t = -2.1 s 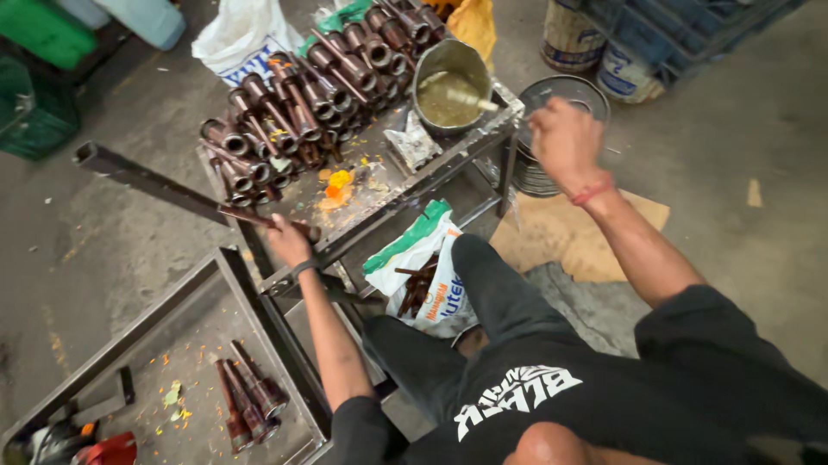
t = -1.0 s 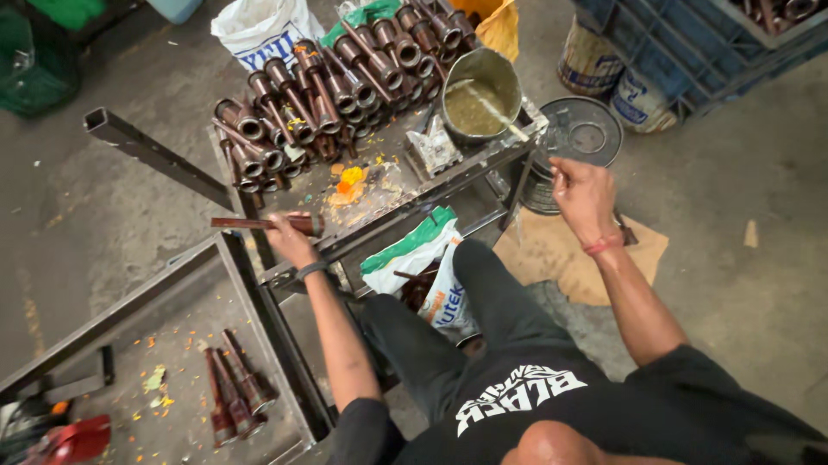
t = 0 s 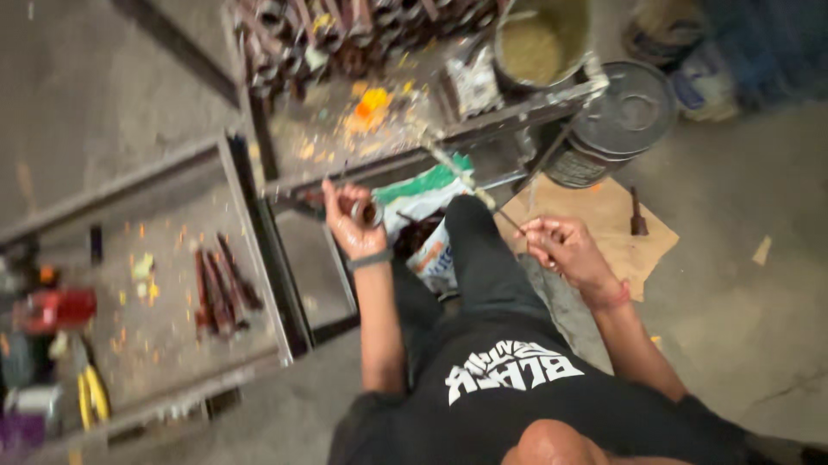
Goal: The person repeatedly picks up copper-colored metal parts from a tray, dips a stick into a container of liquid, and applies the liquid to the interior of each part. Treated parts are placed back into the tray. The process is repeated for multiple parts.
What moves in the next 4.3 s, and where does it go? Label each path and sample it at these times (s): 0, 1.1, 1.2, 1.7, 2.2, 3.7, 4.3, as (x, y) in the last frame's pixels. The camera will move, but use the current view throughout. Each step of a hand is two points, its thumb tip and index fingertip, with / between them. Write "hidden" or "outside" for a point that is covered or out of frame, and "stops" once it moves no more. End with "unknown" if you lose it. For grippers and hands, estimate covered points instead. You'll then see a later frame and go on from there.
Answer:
thin applicator stick: (468, 183) (428, 276) (436, 278) (438, 270) (376, 258) (528, 158) (565, 79)
copper-colored flared metal tube: (347, 205) (346, 262) (369, 272) (365, 258) (274, 246) (152, 275) (152, 275)
copper-colored flared metal tube: hidden hidden hidden hidden hidden outside (324, 84)
left hand: (322, 186)/(339, 198) (360, 226)/(358, 242) (398, 257)/(385, 247) (422, 265)/(403, 244) (330, 230)/(318, 227) outside (366, 71)/(354, 50)
right hand: (530, 235)/(520, 238) (471, 292)/(459, 283) (454, 288)/(445, 283) (446, 277)/(440, 270) (436, 264)/(430, 262) (560, 228)/(555, 216) (615, 137)/(606, 122)

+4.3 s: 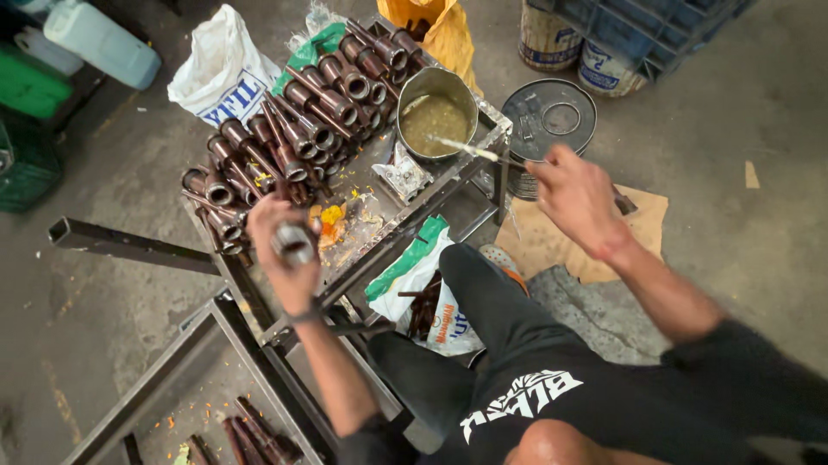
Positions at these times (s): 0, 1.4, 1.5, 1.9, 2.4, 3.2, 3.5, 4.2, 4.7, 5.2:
thin applicator stick: (479, 152) (457, 158) (458, 158) (447, 211) (421, 325) (425, 336) (431, 327) (435, 279) (443, 260) (487, 212)
copper-colored flared metal tube: (291, 236) (346, 357) (345, 359) (304, 357) (260, 371) (299, 377) (270, 409) outside outside outside
left hand: (316, 225)/(299, 218) (365, 358)/(348, 330) (368, 355)/(348, 331) (343, 341)/(328, 329) (325, 335)/(298, 325) (377, 316)/(379, 323) (391, 333)/(355, 317) outside (280, 227)/(259, 218) (249, 123)/(251, 127)
right hand: (542, 178)/(529, 170) (520, 196)/(509, 192) (525, 200)/(513, 196) (525, 249)/(512, 248) (492, 326)/(482, 329) (454, 334)/(441, 333) (452, 328)/(441, 324) (487, 284)/(476, 281) (507, 277)/(497, 274) (544, 254)/(537, 246)

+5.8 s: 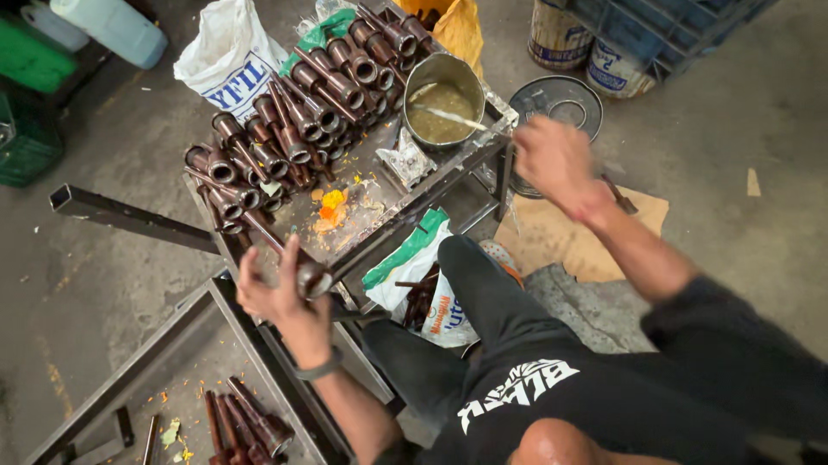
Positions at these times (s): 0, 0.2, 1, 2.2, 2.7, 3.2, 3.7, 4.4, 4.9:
thin applicator stick: (463, 121) (448, 110) (440, 117) (417, 279) (392, 302) (415, 305) (432, 308) (433, 261) (477, 244)
copper-colored flared metal tube: (287, 252) (313, 300) (320, 352) (293, 308) (316, 307) (345, 321) (239, 397) (261, 400) (261, 400)
left hand: (314, 276)/(300, 248) (339, 307)/(318, 287) (363, 367)/(302, 351) (303, 311)/(289, 294) (360, 304)/(312, 289) (389, 314)/(369, 309) (272, 396)/(231, 402) (245, 322)/(229, 326) (257, 151)/(265, 175)
right hand: (524, 147)/(520, 144) (486, 119)/(488, 118) (472, 127)/(477, 122) (479, 279)/(477, 288) (428, 304)/(416, 300) (416, 317)/(412, 317) (481, 307)/(475, 309) (493, 287)/(482, 283) (531, 280)/(521, 273)

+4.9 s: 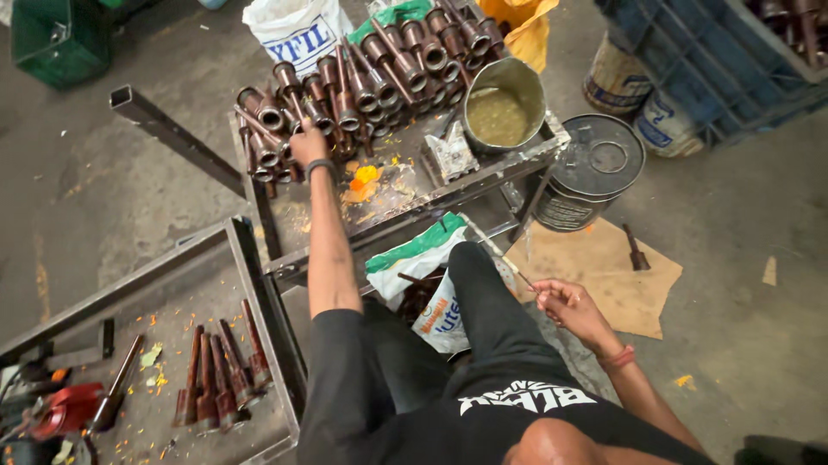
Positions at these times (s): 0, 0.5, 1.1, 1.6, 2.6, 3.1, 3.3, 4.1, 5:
thin applicator stick: (495, 251) (503, 253) (518, 191) (516, 111) (525, 135) (487, 196) (449, 270) (413, 290) (387, 311)
copper-colored flared metal tube: (294, 101) (269, 99) (323, 195) (322, 185) (323, 307) (344, 284) (338, 272) (348, 280) (324, 304)
left hand: (309, 105)/(310, 131) (254, 143)/(269, 145) (314, 164)/(304, 169) (341, 196)/(333, 184) (339, 311)/(335, 292) (336, 286)/(347, 272) (322, 271)/(331, 258) (389, 270)/(377, 262) (365, 289)/(351, 283)
right hand: (540, 298)/(531, 289) (544, 296)/(536, 286) (570, 258)/(562, 238) (552, 136)/(550, 132) (577, 180)/(565, 165) (555, 245)/(547, 236) (525, 298)/(515, 289) (433, 295)/(421, 288) (408, 316)/(399, 312)

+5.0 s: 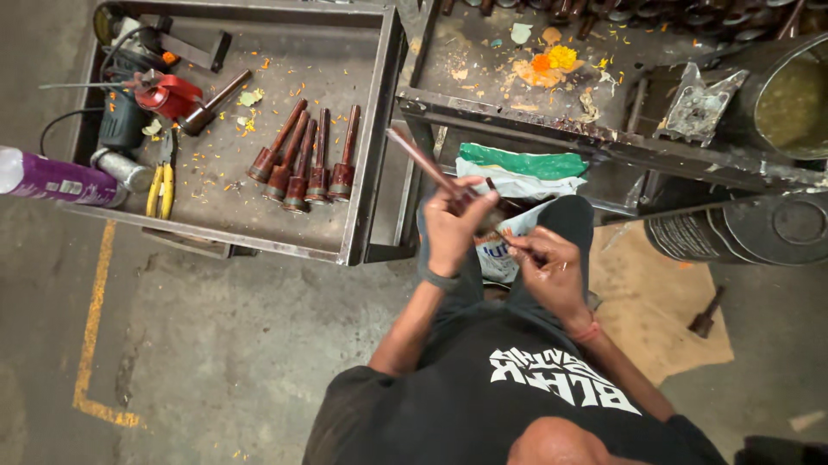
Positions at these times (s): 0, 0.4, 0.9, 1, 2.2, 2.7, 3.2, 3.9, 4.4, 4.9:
thin applicator stick: (498, 231) (524, 227) (560, 209) (576, 209) (816, 111) (821, 163) (778, 174) (528, 244) (537, 252) (475, 228)
copper-colored flared metal tube: (442, 178) (323, 118) (342, 120) (341, 122) (333, 141) stops
copper-colored flared metal tube: hidden hidden hidden hidden (504, 165) (470, 216) (503, 205) (463, 160) (492, 193) (381, 144)
left hand: (492, 196)/(482, 178) (343, 162)/(319, 149) (343, 135)/(314, 112) (377, 81)/(343, 51) (479, 189)/(481, 138) (475, 250)/(473, 203) (494, 229)/(499, 187) (466, 173)/(472, 145) (512, 230)/(507, 195) (433, 185)/(400, 158)
right hand: (514, 250)/(508, 241) (556, 265)/(551, 255) (589, 266)/(587, 258) (601, 270)/(599, 261) (819, 162)/(815, 165) (820, 245)/(818, 229) (766, 267)/(761, 255) (581, 301)/(570, 294) (541, 257)/(540, 255) (537, 274)/(531, 273)

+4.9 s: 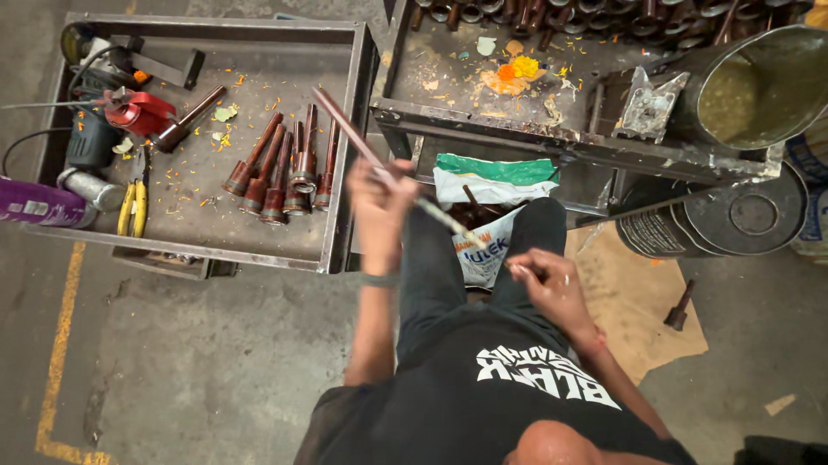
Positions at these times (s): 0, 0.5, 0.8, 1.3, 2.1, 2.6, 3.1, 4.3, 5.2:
thin applicator stick: (455, 227) (538, 217) (575, 197) (642, 236) (765, 100) (770, 147) (734, 163) (493, 219) (450, 221)
copper-colored flared metal tube: (362, 145) (257, 154) (264, 157) stops
copper-colored flared metal tube: hidden hidden hidden outside (400, 190) (435, 181) (471, 185) (419, 158) (339, 131)
left hand: (413, 185)/(380, 162) (274, 171)/(251, 169) (324, 83)/(291, 64) outside (432, 238)/(427, 184) (454, 223)/(457, 178) (488, 224)/(493, 183) (453, 174)/(445, 154) (382, 174)/(344, 153)
right hand: (517, 267)/(512, 266) (574, 267)/(568, 261) (591, 272)/(588, 256) (632, 317)/(643, 296) (779, 148)/(780, 148) (789, 225)/(788, 210) (732, 252)/(727, 240) (542, 261)/(531, 244) (521, 269)/(516, 265)

